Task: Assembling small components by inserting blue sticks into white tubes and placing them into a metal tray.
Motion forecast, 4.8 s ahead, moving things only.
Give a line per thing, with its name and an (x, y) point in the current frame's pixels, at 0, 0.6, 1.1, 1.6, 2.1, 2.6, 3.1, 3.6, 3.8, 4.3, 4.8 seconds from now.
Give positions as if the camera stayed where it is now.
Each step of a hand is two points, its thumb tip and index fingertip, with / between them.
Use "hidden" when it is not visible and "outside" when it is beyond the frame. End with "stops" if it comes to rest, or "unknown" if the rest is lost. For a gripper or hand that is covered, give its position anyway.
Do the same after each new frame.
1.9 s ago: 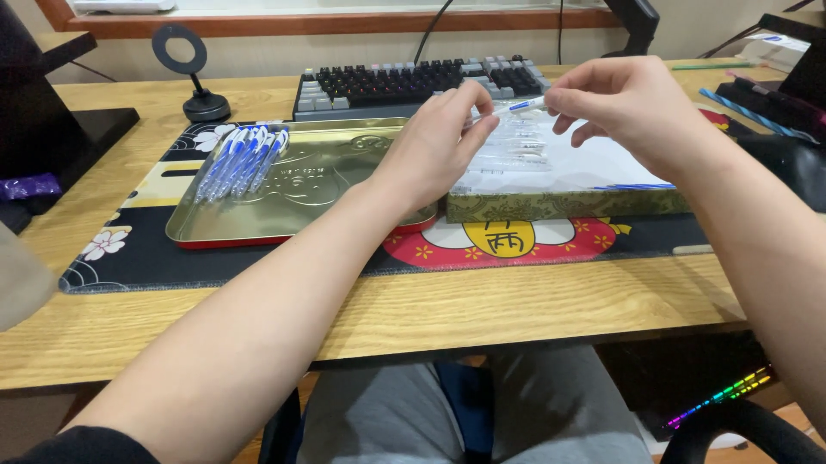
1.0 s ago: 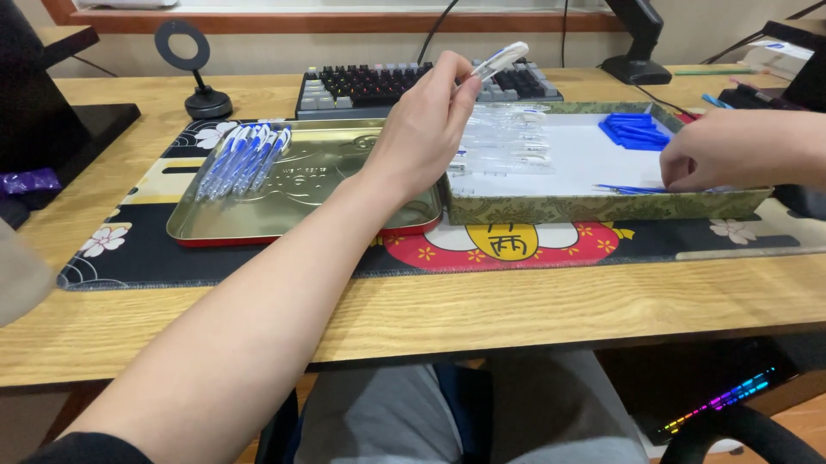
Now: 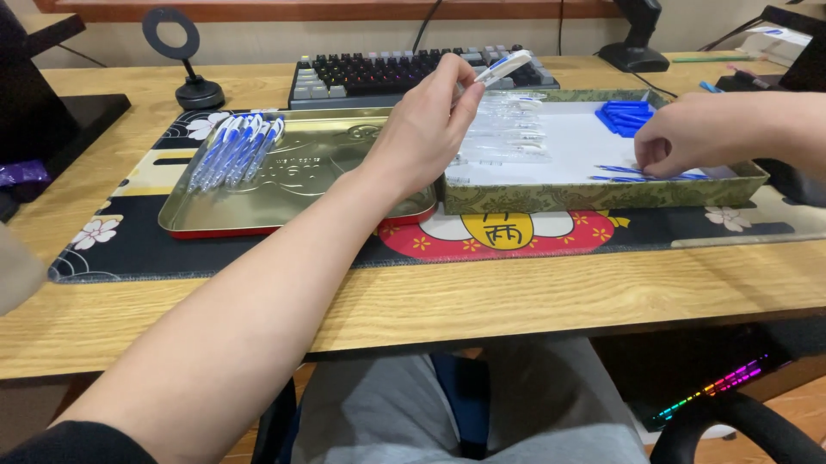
clear and white pen barrel: (490, 75) (499, 96) (495, 103) (502, 95) (495, 81) (494, 85) (495, 85) (499, 87) (500, 86) (505, 81) (507, 83)
thin blue ink refill: (639, 171) (663, 150) (599, 51) (608, 19) hidden hidden hidden hidden hidden hidden hidden
thick blue plunger stick: hidden hidden hidden hidden hidden hidden (629, 148) (605, 78) (609, 32) outside (586, 24)
left hand: (478, 87)/(468, 97) (486, 105)/(475, 113) (488, 116)/(477, 124) (488, 110)/(479, 113) (485, 101)/(475, 109) (484, 102)/(476, 111) (484, 105)/(477, 112) (488, 109)/(480, 116) (490, 106)/(480, 113) (494, 99)/(484, 103) (495, 101)/(485, 102)
right hand: (647, 172)/(653, 177) (636, 134)/(639, 140) (587, 83)/(580, 89) (601, 20)/(605, 19) (592, 93)/(587, 97) (660, 136)/(643, 125) (638, 157)/(626, 137) (604, 79)/(606, 80) (607, 22)/(600, 34) (577, 13)/outside (569, 40)/(567, 44)

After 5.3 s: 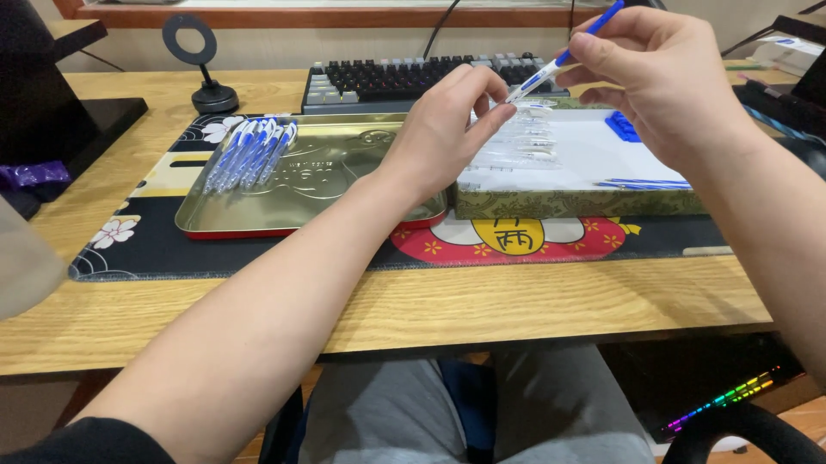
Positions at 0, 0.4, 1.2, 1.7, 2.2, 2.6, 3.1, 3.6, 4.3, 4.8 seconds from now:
clear and white pen barrel: (520, 92) (521, 97) (524, 107) (522, 111) (519, 112) (514, 102) (524, 111) (522, 115) (520, 110) (527, 104)
thick blue plunger stick: (590, 32) (582, 60) (564, 93) (557, 100) (560, 102) (562, 104) (565, 106) (562, 111) (562, 101) (570, 91)
right hand: (572, 41)/(575, 48) (557, 65)/(557, 78) (573, 84)/(575, 97) (565, 94)/(559, 107) (564, 94)/(549, 126) (605, 97)/(575, 118) (597, 112)/(569, 105) (589, 125)/(565, 105) (594, 114)/(566, 95) (615, 112)/(580, 100)

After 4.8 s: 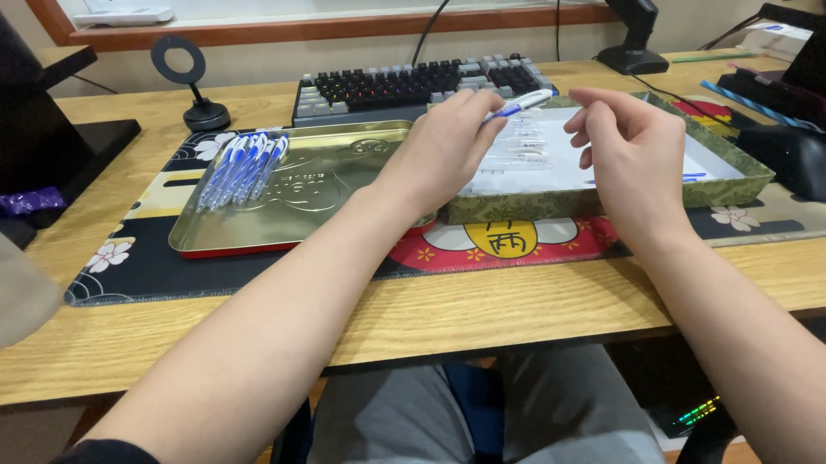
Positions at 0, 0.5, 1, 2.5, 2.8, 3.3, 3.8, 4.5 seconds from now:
clear and white pen barrel: (511, 108) (514, 111) (514, 111) (271, 140) (273, 141) hidden hidden hidden
left hand: (501, 123)/(497, 116) (506, 122)/(498, 118) (504, 125)/(496, 119) (266, 159)/(262, 148) (275, 157)/(268, 147) (293, 118)/(301, 119) (428, 135)/(428, 139) (457, 153)/(445, 188)
right hand: (598, 112)/(563, 102) (588, 120)/(556, 116) (597, 114)/(563, 98) (618, 115)/(579, 100) (616, 116)/(578, 103) (626, 92)/(595, 86) (548, 166)/(544, 163) (549, 163)/(542, 155)

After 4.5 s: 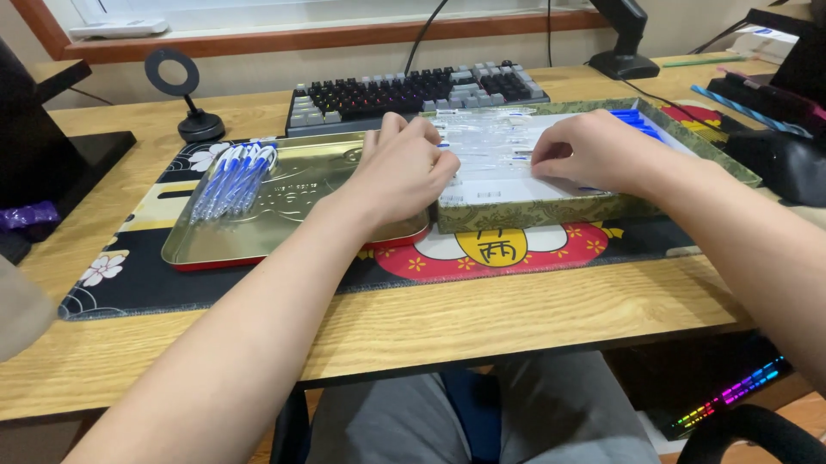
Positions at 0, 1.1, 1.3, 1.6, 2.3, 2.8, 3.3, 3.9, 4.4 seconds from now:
clear and white pen barrel: (485, 162) (393, 77) (423, 98) (433, 122) (455, 114) (467, 131) (463, 125) (457, 124) (460, 132)
left hand: (447, 162)/(437, 196) (409, 73)/(421, 112) (434, 96)/(438, 139) (444, 142)/(443, 149) (467, 145)/(470, 144) (476, 138)/(464, 144) (472, 129)/(458, 142) (469, 130)/(453, 129) (473, 138)/(459, 137)
right hand: (539, 170)/(532, 162) (495, 202)/(492, 205) (494, 199)/(493, 204) (494, 197)/(498, 192) (489, 146)/(477, 141) (505, 89)/(507, 97) (500, 95)/(503, 104) (509, 111)/(500, 117) (632, 178)/(635, 183)

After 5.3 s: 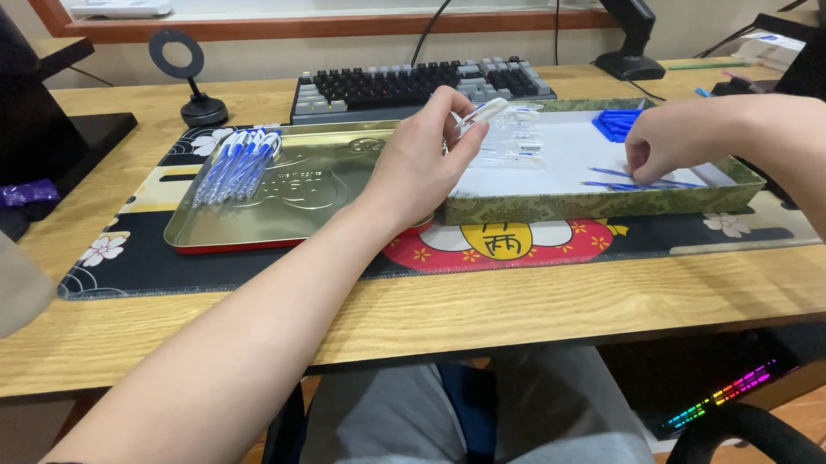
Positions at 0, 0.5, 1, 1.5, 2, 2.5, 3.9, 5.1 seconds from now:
thin blue ink refill: (632, 177) (611, 83) (576, 51) (575, 37) (565, 43) (555, 50) (458, 133) (460, 134)
thick blue plunger stick: hidden hidden hidden hidden hidden hidden (551, 62) (519, 97)
right hand: (639, 177)/(641, 180) (621, 83)/(598, 86) (568, 49)/(565, 57) (595, 17)/(601, 3) (560, 42)/(581, 32) (624, 111)/(632, 117) (558, 51)/(563, 50) (528, 89)/(521, 100)

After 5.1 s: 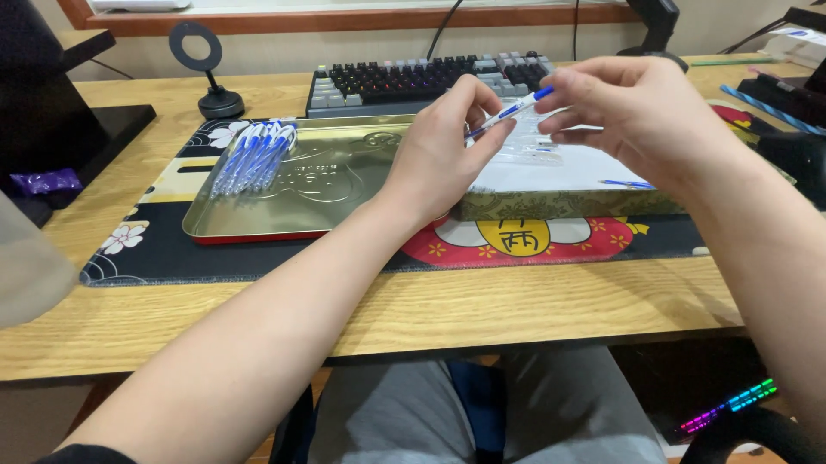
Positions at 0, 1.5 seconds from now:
clear and white pen barrel: (499, 117) (411, 123)
thick blue plunger stick: (542, 93) (430, 113)
left hand: (510, 126)/(491, 121) (433, 116)/(407, 139)
right hand: (552, 84)/(543, 96) (668, 89)/(653, 126)

